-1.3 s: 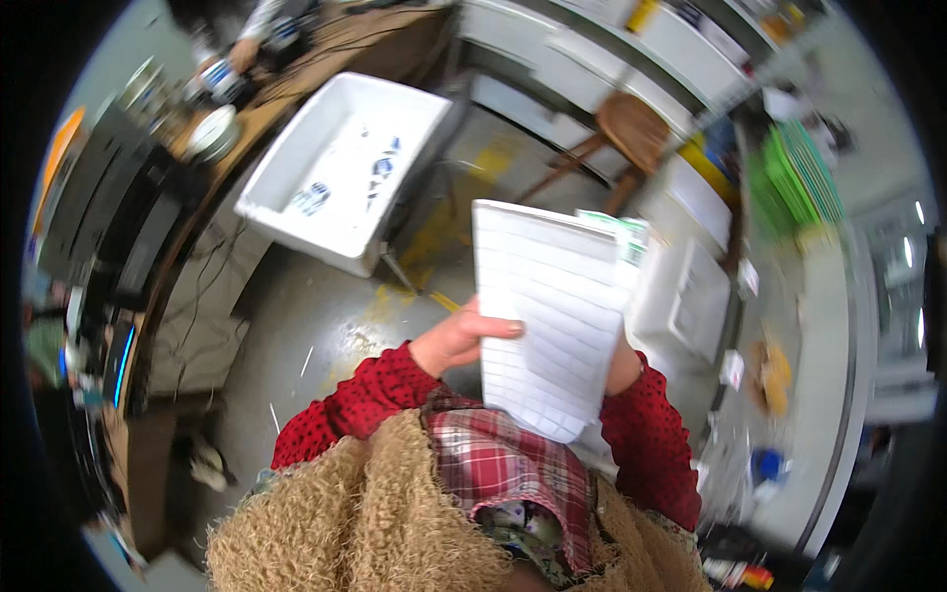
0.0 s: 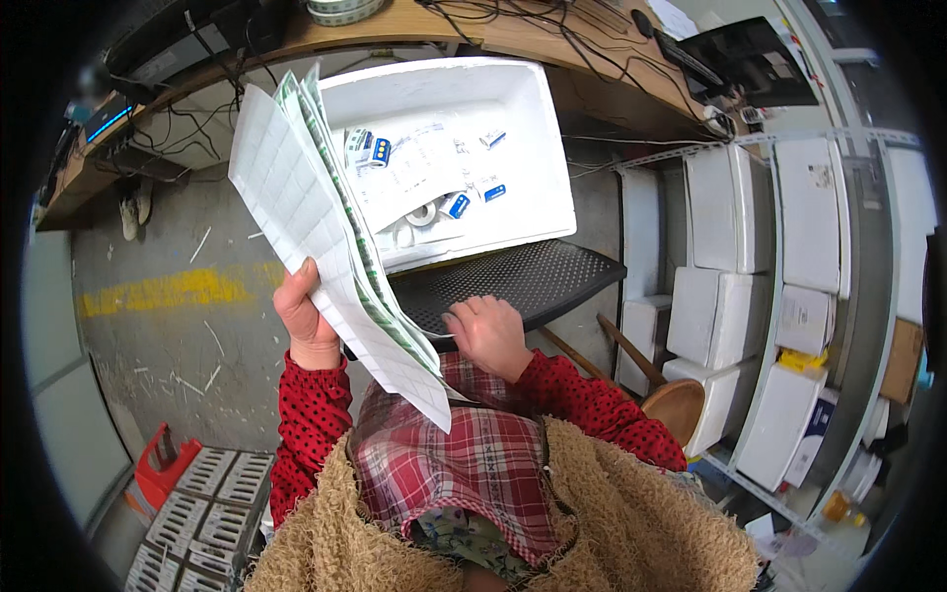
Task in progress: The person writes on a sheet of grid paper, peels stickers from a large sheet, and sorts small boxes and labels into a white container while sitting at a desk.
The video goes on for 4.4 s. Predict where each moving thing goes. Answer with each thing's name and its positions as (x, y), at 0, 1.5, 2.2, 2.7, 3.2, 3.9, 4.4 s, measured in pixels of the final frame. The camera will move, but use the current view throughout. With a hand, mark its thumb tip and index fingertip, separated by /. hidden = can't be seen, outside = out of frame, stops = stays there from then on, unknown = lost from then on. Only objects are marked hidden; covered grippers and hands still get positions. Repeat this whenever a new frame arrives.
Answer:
stack of green sticker sheets: (333, 244) (282, 181) (276, 191) (263, 169) (334, 149) (298, 163) (299, 166)
small blue and white label roll: (493, 139) (476, 130) (490, 113) (459, 142) (524, 135) (502, 133) (499, 141)
left hand: (298, 253)/(320, 234) (258, 207)/(262, 183) (247, 215)/(248, 189) (261, 206)/(263, 189) (298, 176)/(304, 159) (262, 185)/(269, 158) (259, 188)/(264, 160)
right hand: (454, 320)/(460, 315) (483, 133)/(480, 117) (501, 108)/(473, 108) (470, 130)/(455, 136) (535, 124)/(509, 131) (513, 124)/(483, 133) (510, 130)/(483, 138)

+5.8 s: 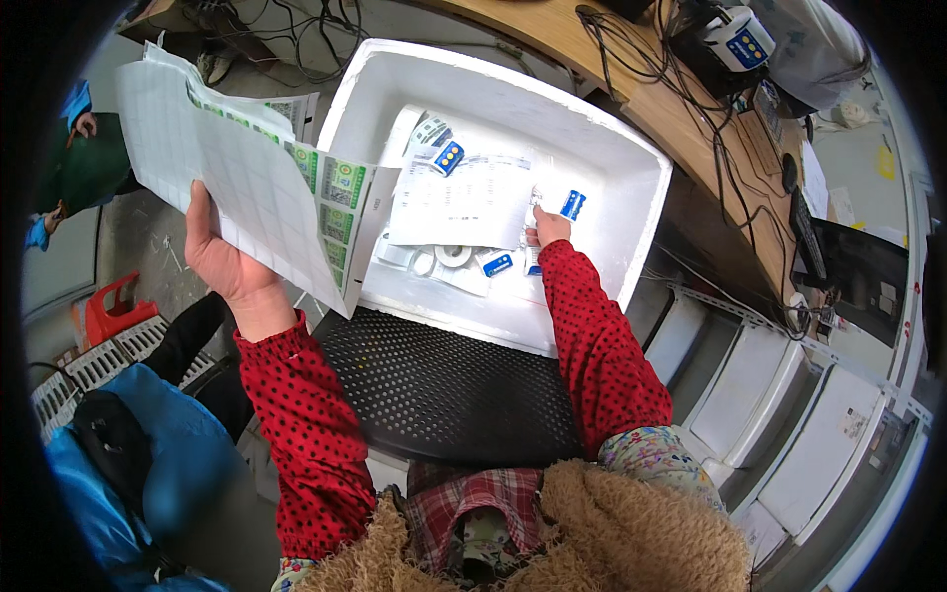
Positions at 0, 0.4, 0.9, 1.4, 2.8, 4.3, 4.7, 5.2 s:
stack of green sticker sheets: (244, 181) (242, 193) (234, 194) (244, 182) (266, 198) (308, 159) (330, 142) (334, 143)
blue and white label roll: (445, 157) (441, 154) (480, 175) (582, 205) (629, 231) (793, 538) (794, 475) (774, 470)
left hand: (193, 200)/(209, 155) (188, 207)/(203, 165) (189, 200)/(205, 161) (204, 193)/(223, 152) (239, 220)/(265, 162) (259, 168)/(285, 133) (284, 173)/(309, 124) (285, 172)/(306, 127)
right hand: (533, 207)/(536, 216) (432, 178)/(458, 144) (487, 208)/(477, 170) (525, 232)/(506, 186) (548, 186)/(518, 161) (712, 253)/(699, 213) (713, 251)/(700, 209) (717, 269)/(707, 231)

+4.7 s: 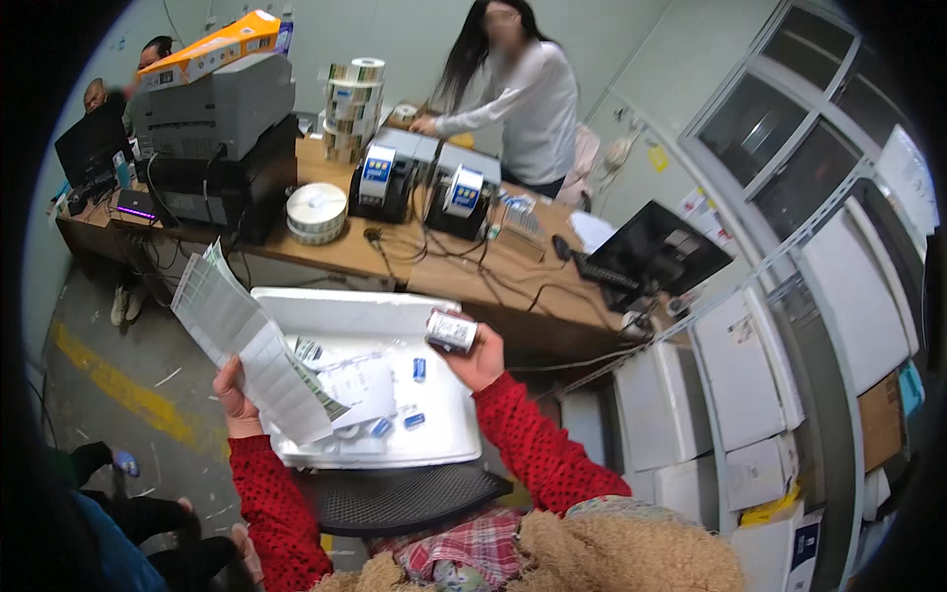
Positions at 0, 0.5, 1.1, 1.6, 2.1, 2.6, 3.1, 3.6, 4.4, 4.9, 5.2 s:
stack of green sticker sheets: (254, 343) (257, 343) (257, 344) (256, 342) (267, 339) (260, 348) (251, 358) (256, 358) (281, 360) (246, 389) (249, 385)
blue and white label roll: (451, 332) (463, 338) (450, 345) (443, 351) (421, 361) (394, 379) (406, 325) (438, 323) (430, 328) (394, 354) (441, 284)
left hand: (234, 360)/(241, 335) (235, 359)/(240, 336) (237, 357)/(242, 332) (235, 356)/(240, 334) (242, 357)/(251, 343) (244, 359)/(249, 347) (227, 374)/(236, 356) (239, 369)/(245, 349) (265, 368)/(268, 349) (226, 398)/(237, 388) (225, 397)/(236, 382)
right hand: (470, 324)/(450, 309) (482, 332)/(463, 318) (468, 337)/(449, 324) (459, 341)/(439, 331) (435, 348)/(412, 342) (404, 368)/(385, 365) (416, 316)/(403, 310) (451, 311)/(432, 306) (441, 316)/(426, 314) (401, 337)/(389, 340) (452, 270)/(439, 273)

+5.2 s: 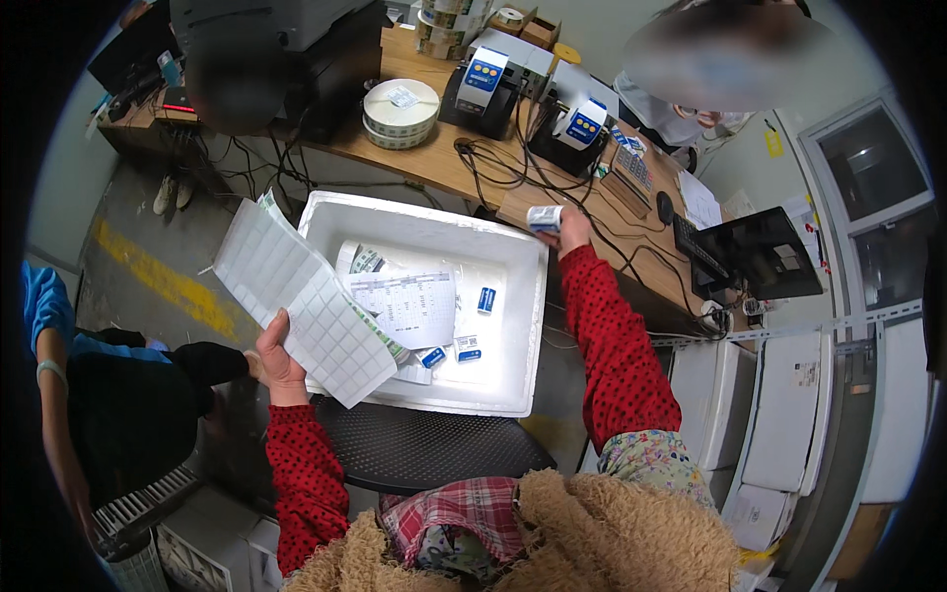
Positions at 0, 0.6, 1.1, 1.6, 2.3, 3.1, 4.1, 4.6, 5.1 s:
stack of green sticker sheets: (306, 300) (300, 301) (313, 282) (278, 306) (240, 265) (225, 276) (231, 284) (230, 279) (225, 263)
blue and white label roll: (545, 219) (540, 199) stops
blue and white label roll: hidden hidden hidden hidden hidden hidden (374, 257) (383, 259) (423, 279)
white paper with printed table: (410, 308) (410, 308) (410, 308) (410, 308) (399, 298) (401, 263) (351, 301) (366, 293) (366, 293)
left hand: (277, 313)/(293, 296) (276, 314)/(289, 291) (294, 313)/(298, 290) (246, 312)/(256, 291) (203, 271)/(215, 244) (188, 279)/(199, 251) (187, 280)/(195, 255) (186, 282)/(195, 252) (196, 271)/(204, 244)
right hand: (561, 209)/(545, 208) (532, 191)/(539, 176) (550, 445)/(549, 438) (570, 384)/(539, 298) (423, 315)/(423, 318) (424, 288)/(419, 295) (363, 300)/(367, 285) (376, 259)/(386, 256) (429, 256)/(416, 262)

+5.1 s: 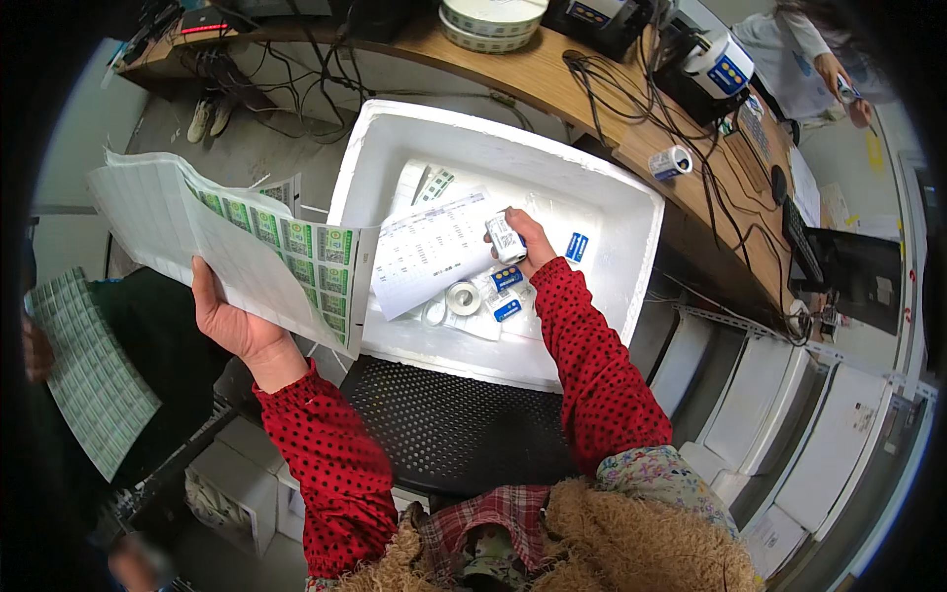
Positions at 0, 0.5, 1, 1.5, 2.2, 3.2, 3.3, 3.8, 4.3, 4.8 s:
stack of green sticker sheets: (237, 249) (246, 235) (240, 236) (242, 235) (249, 249) (262, 238) (265, 233) (272, 240) (255, 245) (266, 243)
blue and white label roll: (506, 237) (527, 256) (532, 258) (533, 264) (518, 235) (559, 76) (566, 66) (560, 83) stops
white paper with printed table: (429, 252) (429, 252) (429, 252) (429, 252) (429, 252) (429, 252) (429, 252) (449, 247) (454, 179) (464, 192)
left hand: (197, 269)/(205, 229) (203, 258)/(214, 217) (200, 259)/(213, 217) (200, 258)/(214, 216) (200, 266)/(213, 221) (210, 258)/(224, 218) (209, 254)/(223, 213) (202, 264)/(213, 223) stops
right hand: (514, 208)/(496, 212) (539, 211)/(502, 228) (551, 208)/(505, 231) (557, 211)/(506, 242) (519, 221)/(517, 228) (549, 76)/(576, 62) (538, 74)/(574, 50) (474, 235)/(501, 218) (514, 188)/(527, 184) (458, 310)/(462, 277)

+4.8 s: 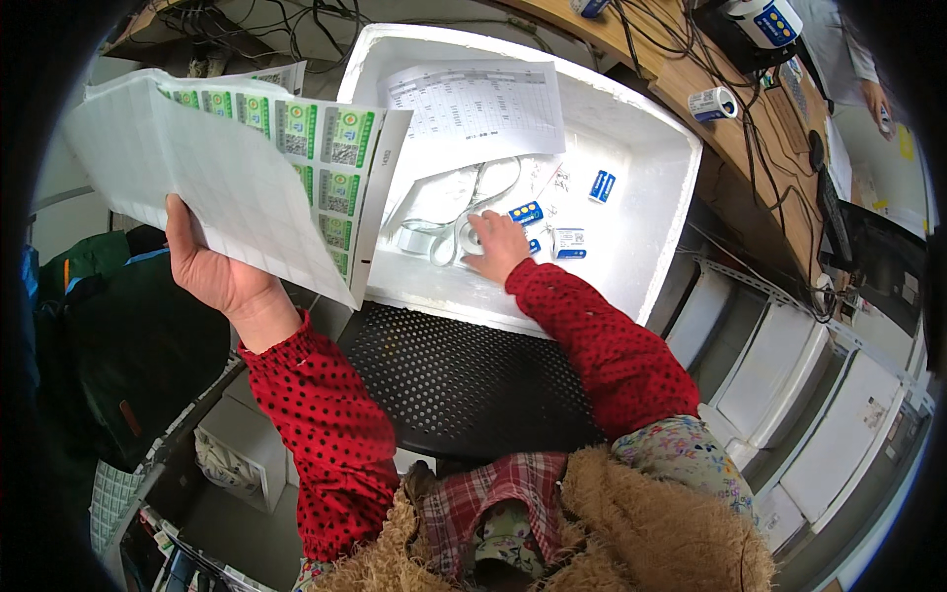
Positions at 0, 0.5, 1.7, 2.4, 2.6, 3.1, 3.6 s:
stack of green sticker sheets: (244, 181) (247, 179) (222, 212) (242, 296) (242, 300) (236, 304) (236, 314)
thick blue and white label roll: (473, 235) (492, 225) (551, 234) (567, 204) (570, 203) (514, 245) (512, 218)
left hand: (166, 220)/(178, 170) (170, 215)/(181, 170) (170, 216)/(181, 174) (197, 301)/(160, 231) (192, 301)/(165, 234) (152, 257)/(132, 224) (152, 260)/(133, 220)
right hand: (472, 246)/(477, 211) (496, 242)/(500, 203) (542, 186)/(515, 212) (553, 136)/(511, 183) (555, 133)/(514, 181) (501, 201)/(499, 224) (471, 229)/(485, 196)

